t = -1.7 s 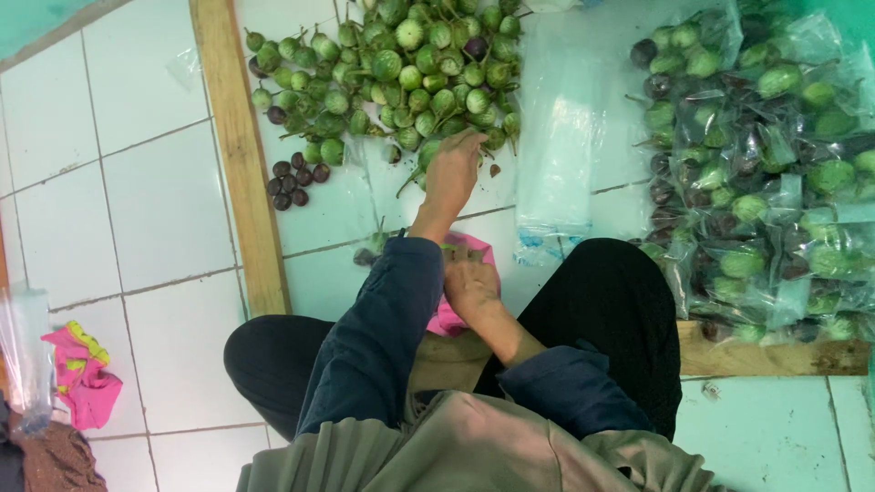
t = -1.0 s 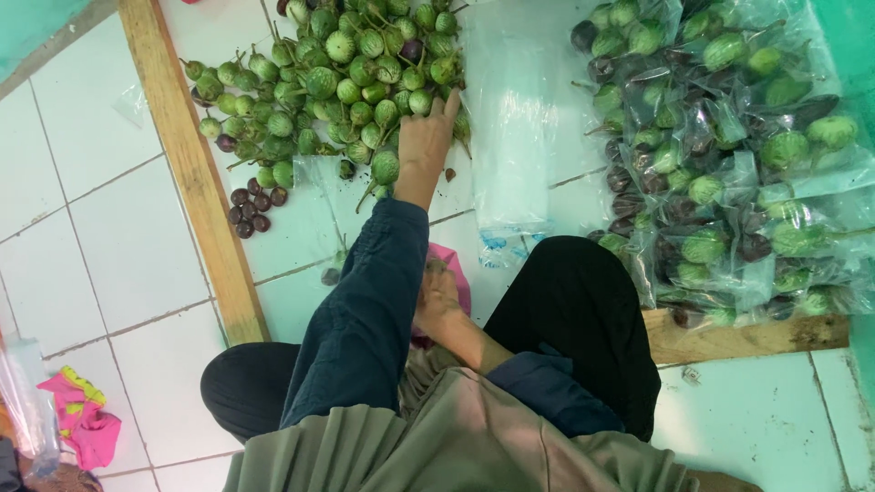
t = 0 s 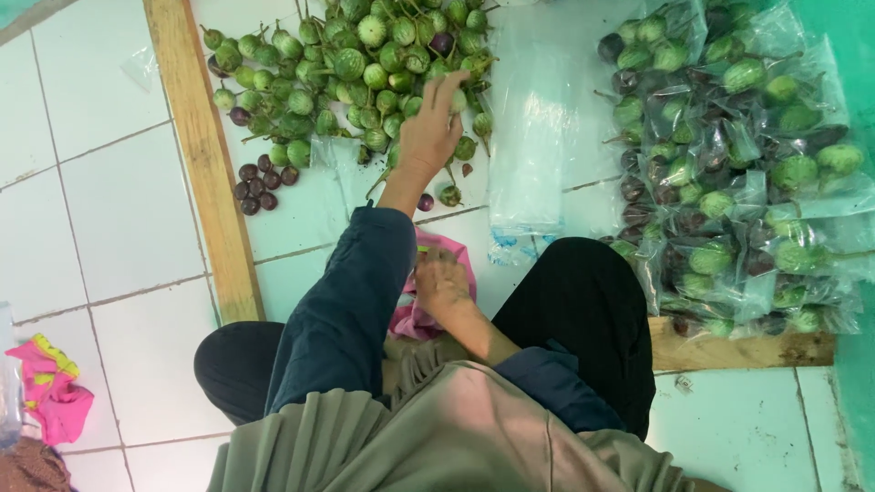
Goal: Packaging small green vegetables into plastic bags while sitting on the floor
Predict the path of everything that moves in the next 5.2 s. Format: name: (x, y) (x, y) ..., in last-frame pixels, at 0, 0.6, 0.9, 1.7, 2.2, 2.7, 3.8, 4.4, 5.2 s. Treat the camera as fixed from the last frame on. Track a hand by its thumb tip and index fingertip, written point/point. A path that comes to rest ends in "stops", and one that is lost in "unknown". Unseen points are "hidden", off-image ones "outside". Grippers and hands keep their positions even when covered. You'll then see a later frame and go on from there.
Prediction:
green eggplant with long stem: (455, 101) (347, 262) (340, 300) (361, 292) (360, 288) (380, 303) (385, 302) (370, 296) (372, 290)
pink cloth with yellow-green trim: (432, 284) (415, 299) (415, 299) (403, 308) (394, 312) (341, 359) (355, 364) (359, 360) (331, 358)
left hand: (451, 117)/(466, 76) (332, 266)/(343, 245) (323, 305)/(334, 283) (350, 291)/(354, 282) (357, 295)/(359, 282) (395, 311)/(391, 292) (380, 300)/(382, 277) (358, 292)/(357, 280) (356, 290)/(367, 286)
right hand: (425, 278)/(423, 260) (424, 235)/(427, 218) (425, 207)/(427, 187) (424, 258)/(424, 246) (425, 261)/(424, 259) (372, 299)/(377, 294) (394, 292)/(384, 267) (399, 280)/(393, 267) (391, 277)/(392, 248)

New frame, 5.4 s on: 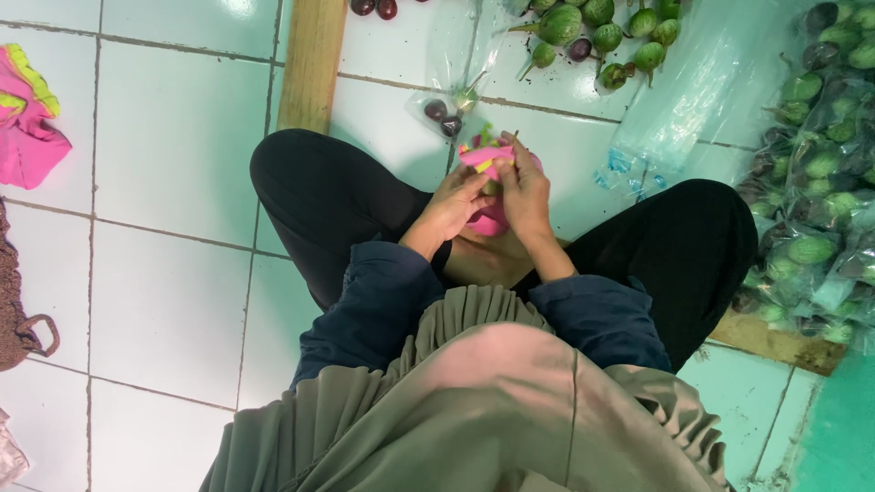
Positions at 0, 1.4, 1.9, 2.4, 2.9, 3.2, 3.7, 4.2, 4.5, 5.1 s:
green eggplant with long stem: (479, 148) hidden (477, 159) (503, 157) (531, 123) (547, 117) (571, 116) (593, 100) (545, 123) (505, 128)
pink cloth with yellow-green trim: (487, 184) (508, 178) (492, 195) (525, 190) (523, 190) (533, 190) (539, 188) (548, 188) (540, 203) (555, 201)
clear plastic bag with small eggplants: (455, 75) (455, 75) (455, 75) (455, 75) (455, 75) (455, 75) (466, 76) (486, 130) (509, 146) (503, 142)
left hand: (490, 171)/(489, 163) (482, 170)/(485, 166) (489, 165)/(487, 159) (515, 168)/(510, 143) (545, 133)/(548, 111) (564, 111)/(563, 97) (482, 33)/(478, 25) (495, 108)/(496, 101) (502, 128)/(501, 122) (522, 122)/(519, 114)
right hand: (501, 159)/(507, 134) (486, 175)/(479, 149) (511, 163)/(500, 143) (566, 157)/(559, 104) (561, 122)/(556, 122) (583, 105)/(579, 115) (597, 103)/(591, 119) (634, 101)/(631, 114) (569, 120)/(572, 121) (523, 120)/(521, 110)

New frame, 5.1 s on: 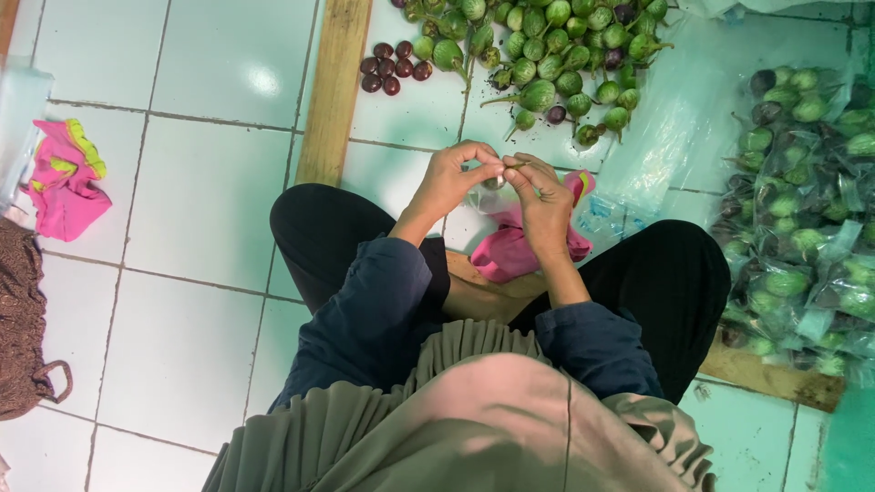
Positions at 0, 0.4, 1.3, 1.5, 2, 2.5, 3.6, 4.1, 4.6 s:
green eggplant with long stem: (492, 178) (475, 182) (504, 186) (486, 188) (479, 201) (466, 203) (459, 204) (466, 209) (470, 221)
clear plastic bag with small eggplants: (495, 191) (502, 165) (503, 151) (481, 156) (477, 182) (451, 170) (448, 166) (463, 174) (476, 186)
left hand: (506, 173)/(504, 166) (489, 138)/(487, 137) (498, 199)/(494, 166) (497, 181)/(495, 179) (505, 189)/(489, 218) (485, 170)/(485, 172) (454, 166)/(479, 152) (483, 187)/(489, 172) (499, 194)/(512, 183)
right hand: (507, 170)/(505, 163) (537, 152)/(538, 127) (488, 201)/(497, 169) (487, 205)/(495, 174) (510, 195)/(500, 207) (462, 233)/(494, 170) (479, 215)/(498, 184) (477, 214)/(494, 180) (490, 207)/(488, 216)

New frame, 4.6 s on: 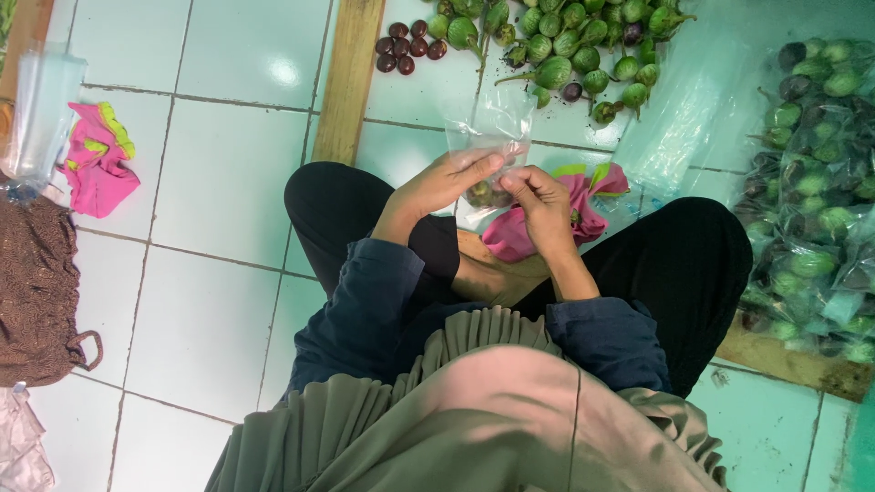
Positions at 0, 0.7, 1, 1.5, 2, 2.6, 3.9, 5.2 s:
green eggplant with long stem: (479, 189) (470, 193) (465, 195) (465, 201) (471, 208) (474, 190) hidden (452, 97)
clear plastic bag with small eggplants: (488, 161) (477, 152) (474, 147) (479, 159) (500, 174) (488, 169) (485, 161) (466, 114)
left hand: (507, 158)/(521, 149) (485, 168)/(492, 156) (486, 177)/(494, 159) (489, 190)/(495, 170) (493, 198)/(500, 188) (485, 181)/(495, 178) (475, 182)/(467, 165) (454, 151)/(451, 151)
right hand: (499, 176)/(497, 186) (490, 210)/(504, 157) (483, 199)/(505, 148) (484, 197)/(503, 157) (519, 163)/(515, 151) (476, 160)/(487, 137) (490, 178)/(499, 187) (486, 145)/(486, 142)

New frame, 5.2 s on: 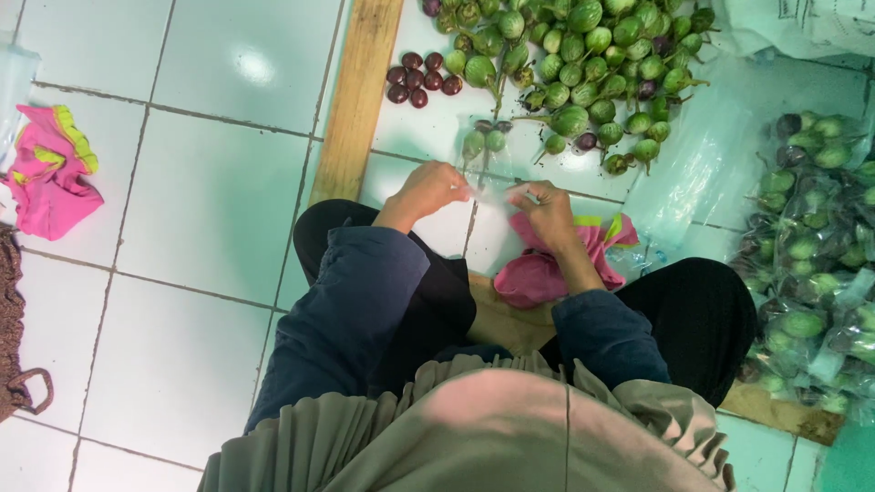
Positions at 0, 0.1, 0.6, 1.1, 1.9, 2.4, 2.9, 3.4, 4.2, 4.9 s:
green eggplant with long stem: (473, 144) (473, 151) (475, 161) (473, 165) (476, 168) (478, 169) (478, 172) (477, 174) (480, 187) (483, 193)
clear plastic bag with small eggplants: (487, 161) (485, 171) (484, 182) (482, 182) (485, 178) (488, 179) (485, 184) (487, 184) (491, 190) (488, 198)
left hand: (470, 196)/(466, 194) (462, 220)/(464, 222) (467, 249)/(467, 245) (462, 221)/(461, 223) (471, 236)/(477, 227) (479, 231)/(472, 224) (461, 219)/(468, 210) (460, 221)/(471, 214) (483, 228)/(476, 226) (473, 224)/(467, 229)
right hand: (508, 196)/(507, 193) (513, 214)/(505, 210) (488, 246)/(487, 240) (501, 219)/(499, 218) (508, 217)/(518, 210) (497, 234)/(498, 226) (504, 216)/(505, 213) (498, 233)/(501, 216) (505, 222)/(512, 227) (487, 239)/(500, 236)

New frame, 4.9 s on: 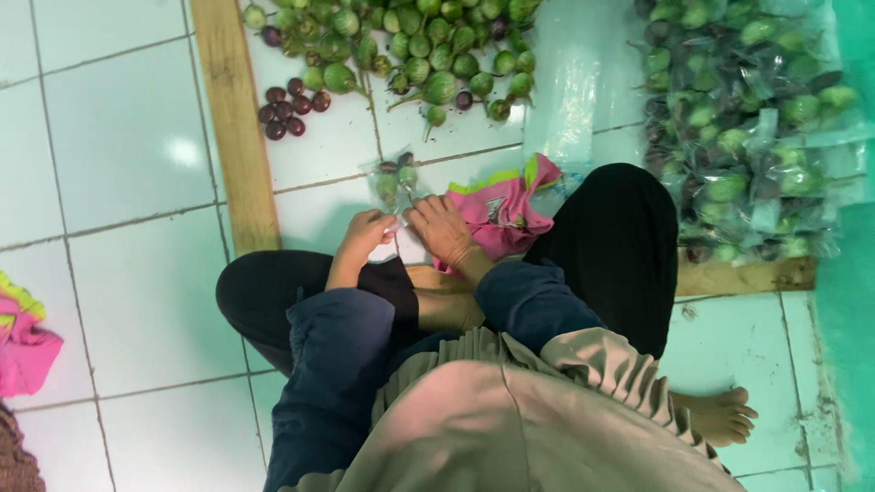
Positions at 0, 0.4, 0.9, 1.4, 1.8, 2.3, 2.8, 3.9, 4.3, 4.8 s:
green eggplant with long stem: (387, 186) (397, 189) (461, 155) (693, 91) (735, 110) (686, 77) (628, 65) (650, 54) stops
clear plastic bag with small eggplants: (394, 189) (405, 186) (465, 156) (698, 106) (745, 127) (695, 94) (635, 76) (659, 65) stops
left hand: (395, 218)/(394, 224) (381, 196)/(387, 210) (421, 186)/(423, 188) (576, 128)/(585, 119) (607, 133)/(612, 104) (577, 128)/(572, 99) (612, 92)/(602, 78) (647, 76)/(626, 60) (646, 85)/(624, 70) (646, 76)/(625, 60)
right hand: (404, 228)/(414, 220) (417, 205)/(421, 214) (474, 141)/(469, 149) (732, 98)/(719, 108) (785, 131)/(767, 139) (736, 84)/(719, 95) (666, 58)/(658, 65) (682, 49)/(715, 28) (690, 56)/(695, 37) (686, 65)/(695, 51)

